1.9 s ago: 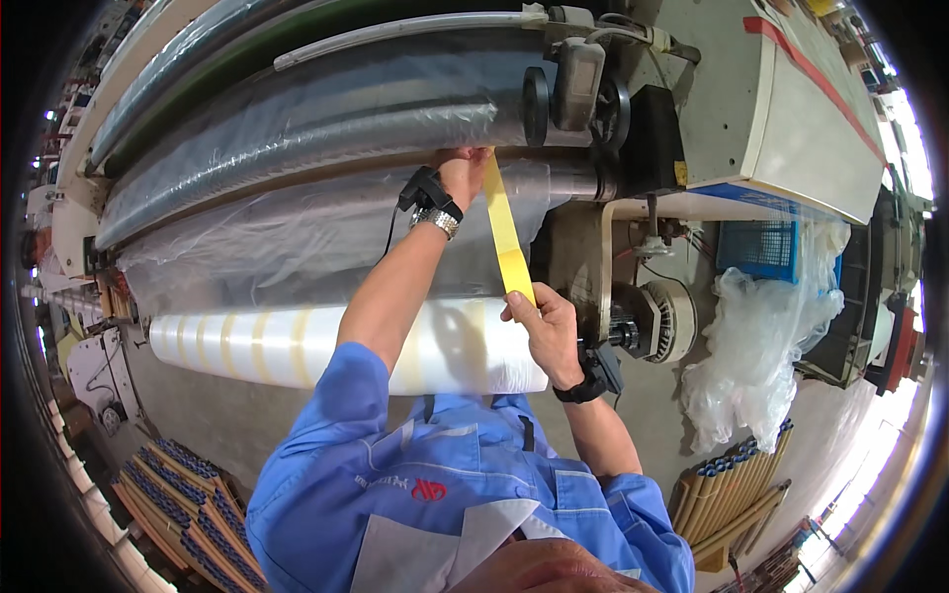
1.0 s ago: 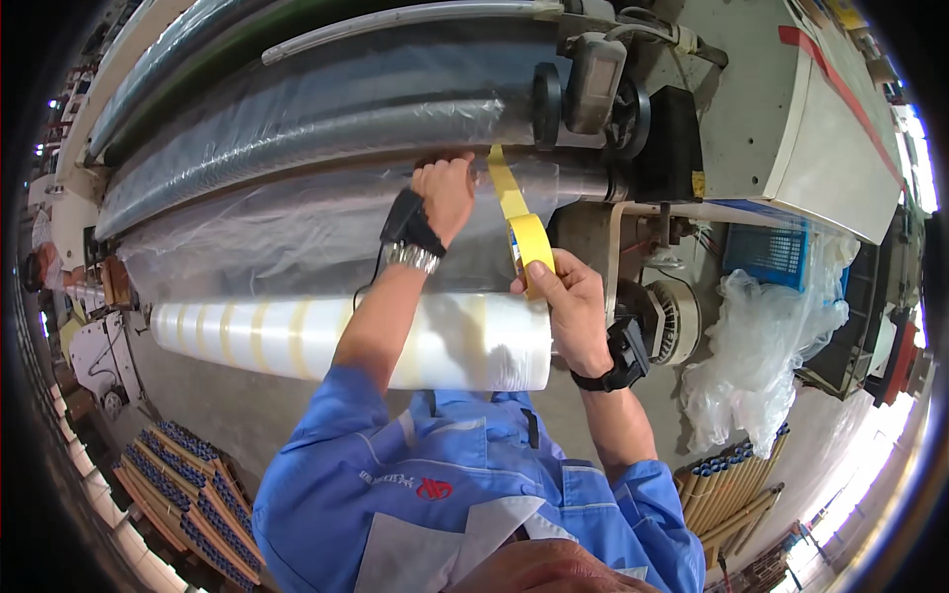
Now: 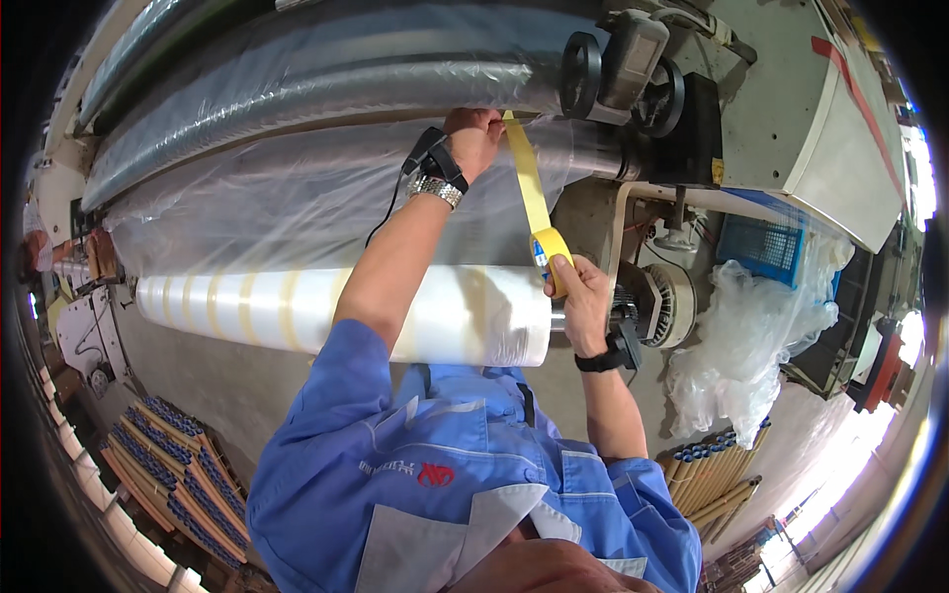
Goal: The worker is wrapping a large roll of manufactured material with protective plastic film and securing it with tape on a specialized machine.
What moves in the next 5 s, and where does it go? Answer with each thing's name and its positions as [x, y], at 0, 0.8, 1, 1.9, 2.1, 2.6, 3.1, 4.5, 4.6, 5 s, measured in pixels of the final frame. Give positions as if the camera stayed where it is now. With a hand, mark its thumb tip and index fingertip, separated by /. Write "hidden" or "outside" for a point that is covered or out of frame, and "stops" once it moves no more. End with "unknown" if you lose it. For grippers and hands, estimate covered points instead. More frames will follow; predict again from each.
yellow tape roll: [552, 261] [544, 255] [544, 244] [479, 366] [434, 316] [361, 237] [367, 184] [391, 302] [461, 325] [696, 343]
left hand: [503, 125]/[499, 125] [525, 174]/[499, 133] [527, 174]/[500, 131] [426, 168]/[401, 114] [412, 184]/[390, 147] [414, 160]/[413, 169] [415, 122]/[404, 120] [416, 176]/[408, 116] [413, 179]/[406, 109] [395, 246]/[382, 203]
right hand: [558, 259]/[547, 268] [531, 220]/[526, 236] [531, 218]/[529, 228] [493, 333]/[486, 332] [462, 281]/[454, 275] [397, 208]/[396, 207] [405, 149]/[395, 161] [408, 302]/[408, 283] [475, 308]/[485, 269] [655, 321]/[686, 294]

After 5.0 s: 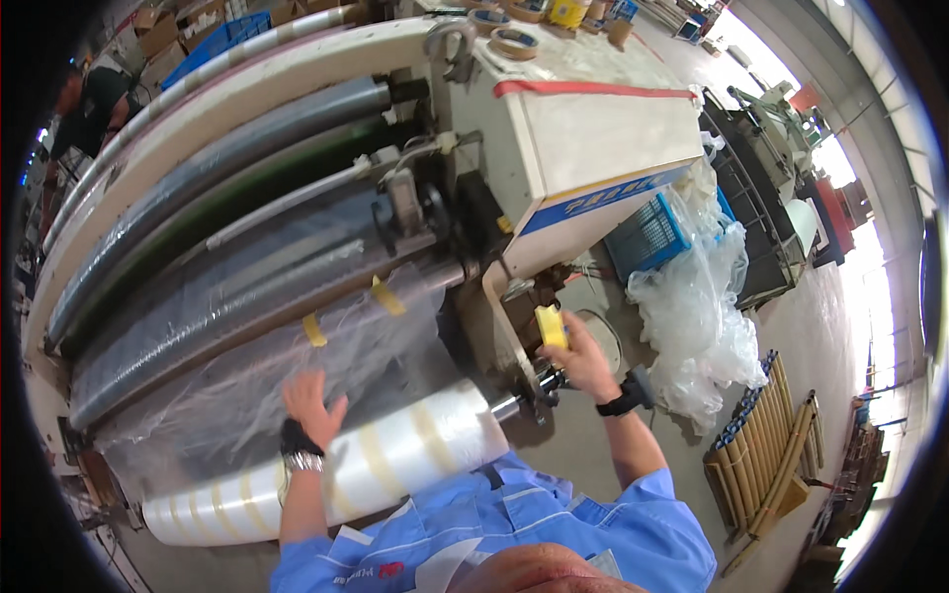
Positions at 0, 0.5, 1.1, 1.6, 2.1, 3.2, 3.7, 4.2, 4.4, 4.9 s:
yellow tape roll: [552, 331] [640, 49] [577, 27] hidden hidden hidden hidden hidden hidden hidden
large white film roll with yellow stripes: [341, 477] [341, 477] [341, 477] [341, 477] [341, 477] [341, 477] [139, 547] [143, 535] [169, 530] [290, 458]
left hand: [343, 404]/[320, 375] [435, 542]/[430, 549] [468, 544]/[468, 543] outside [452, 592]/outside [185, 556]/[182, 550] [173, 538]/[175, 539] [181, 536]/[179, 530] [185, 532]/[178, 523] [175, 524]/[172, 519]
right hand: [548, 349]/[562, 316] [649, 57]/[635, 41] [515, 425]/[506, 421] [432, 531]/[431, 528] [316, 551]/[315, 548] [208, 535]/[209, 529] [226, 559]/[232, 556] outside outside outside

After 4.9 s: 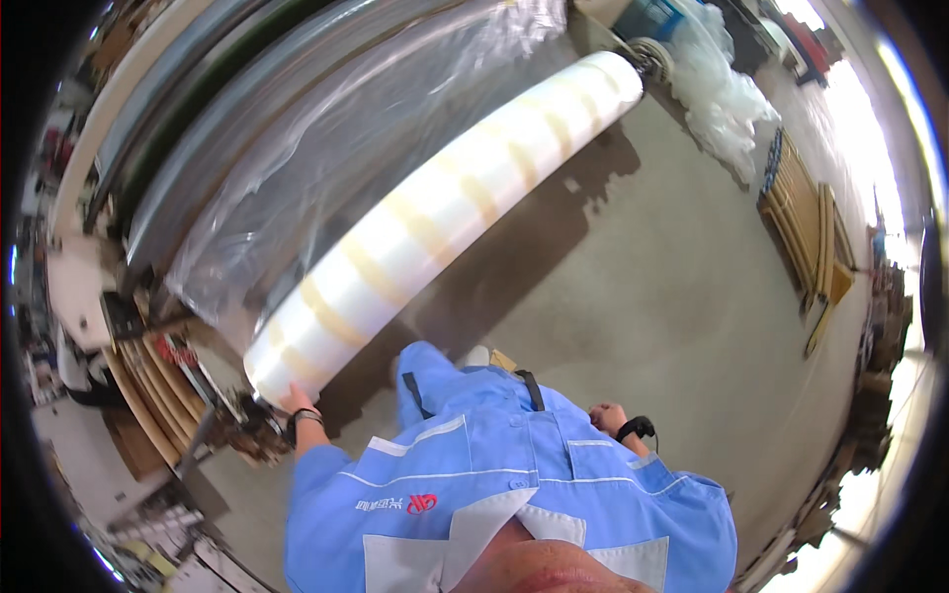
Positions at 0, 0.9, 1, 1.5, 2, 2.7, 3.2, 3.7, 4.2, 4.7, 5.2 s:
large white film roll with yellow stripes: [430, 219] [514, 139] [515, 137] [535, 127] [528, 133] [497, 170] [486, 186] [464, 194] stops
left hand: [293, 381]/[286, 384] [605, 119]/[608, 95] [607, 112]/[610, 89] [620, 85]/[616, 85] [621, 87]/[621, 87] [612, 117]/[603, 116] [616, 119]/[610, 121] [687, 186]/[680, 190] [723, 213]/[720, 223] [703, 203]/[697, 210] [705, 227]/[706, 233]
right hand: [590, 411]/[588, 414] [666, 328]/[663, 332] [679, 309]/[675, 313] [720, 274]/[715, 278] unknown

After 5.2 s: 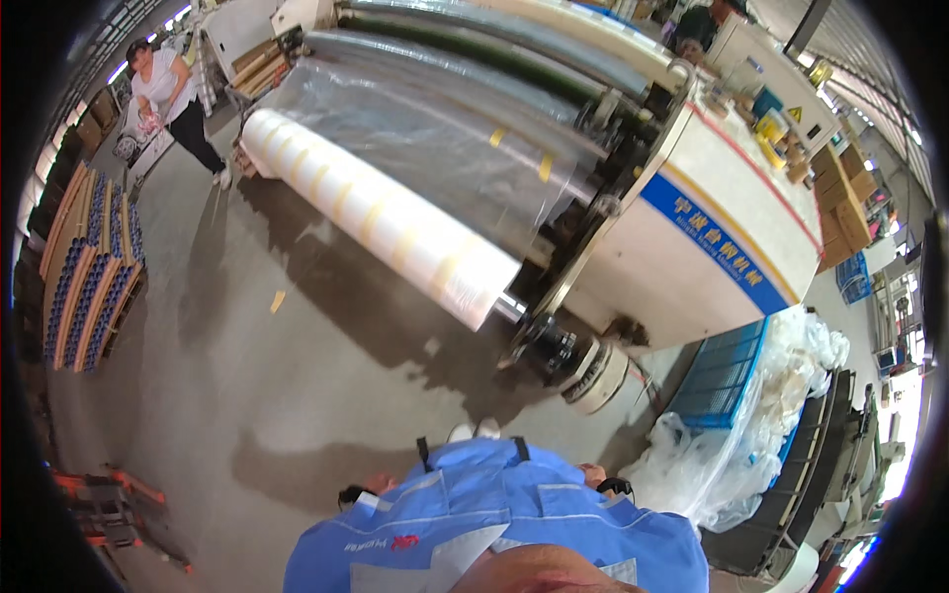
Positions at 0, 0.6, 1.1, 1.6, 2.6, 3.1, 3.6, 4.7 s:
left hand: [391, 484]/[388, 489] [387, 467]/[387, 463] [362, 425]/[360, 429] [294, 306]/[292, 301] [192, 182]/[192, 186] [166, 234]/[167, 240] [170, 132]/[171, 135] [337, 5]/[340, 4]
right hand: [574, 469]/[573, 469] [562, 435]/[560, 437] [563, 465]/[558, 468] [457, 365]/[464, 364] [264, 141]/[277, 124] [232, 141]/[241, 139] [219, 92]/[222, 95] [330, 7]/[332, 9]

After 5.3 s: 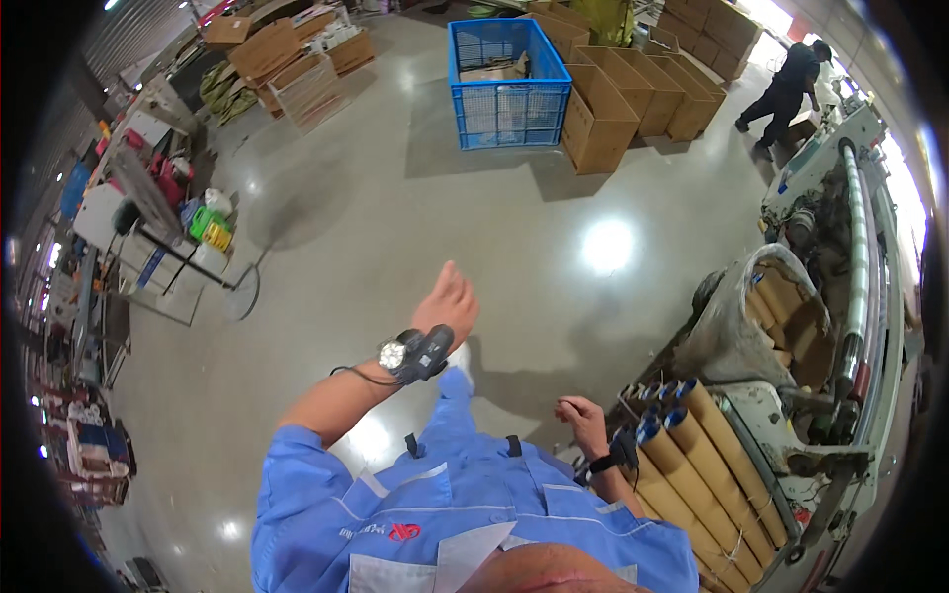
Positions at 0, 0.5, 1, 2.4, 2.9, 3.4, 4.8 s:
slim white film roll on cardboard core: [859, 245] [859, 245] [859, 245] [859, 245] [859, 245] [854, 240] [851, 213]
left hand: [460, 315]/[464, 298] [511, 136]/[515, 127] [388, 185]/[385, 188] [627, 144]/[623, 145] [734, 152]/[729, 156] [835, 162]/[836, 160] [847, 172]/[849, 179]
right hand: [563, 405]/[559, 404] [544, 396]/[543, 403] [564, 144]/[560, 151] [731, 195]/[742, 210] [844, 205]/[860, 201] [854, 208]/[863, 211] [850, 193]/[861, 198]

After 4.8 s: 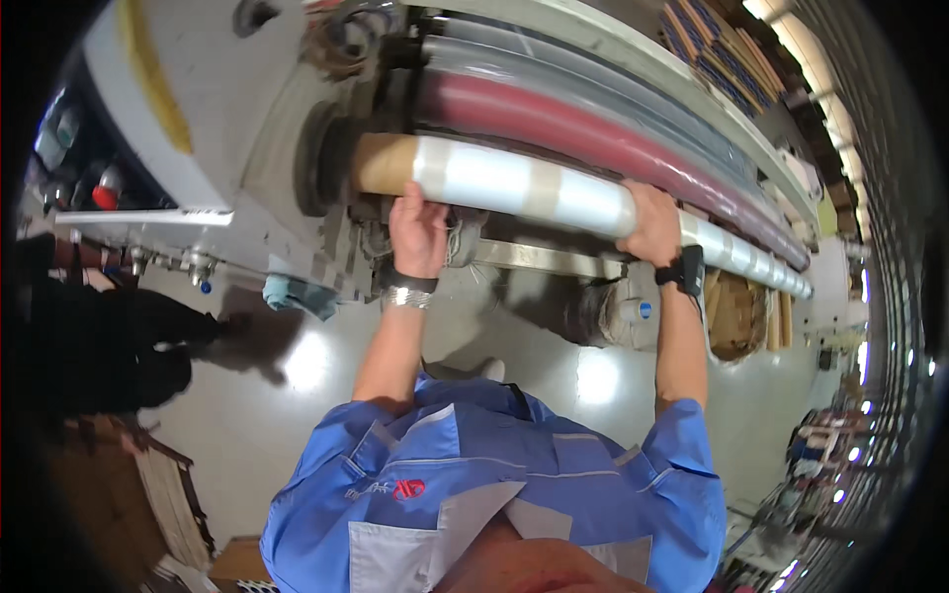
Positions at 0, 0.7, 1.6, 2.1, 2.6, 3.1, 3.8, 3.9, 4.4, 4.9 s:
slim white film roll on cardboard core: [615, 211] [637, 197] [706, 233] [734, 235] [732, 242] [683, 204] [648, 226] [650, 226] [677, 227] [670, 237]
left hand: [417, 184]/[433, 171] [570, 185]/[562, 167] [748, 259]/[736, 249] [767, 263]/[752, 259] [727, 242]/[715, 232] [666, 218]/[655, 206] [551, 190]/[539, 177] [527, 181]/[494, 172] [509, 186]/[489, 174] [780, 233]/[788, 216]
right hand: [626, 236]/[628, 190] [613, 353]/[618, 333] [718, 353]/[716, 348] [740, 376]/[738, 373] [740, 369]/[738, 366] [787, 275]/[770, 263] [725, 265]/[723, 269] [723, 266]/[720, 261] [773, 284]/[761, 272] [789, 295]/[781, 284]

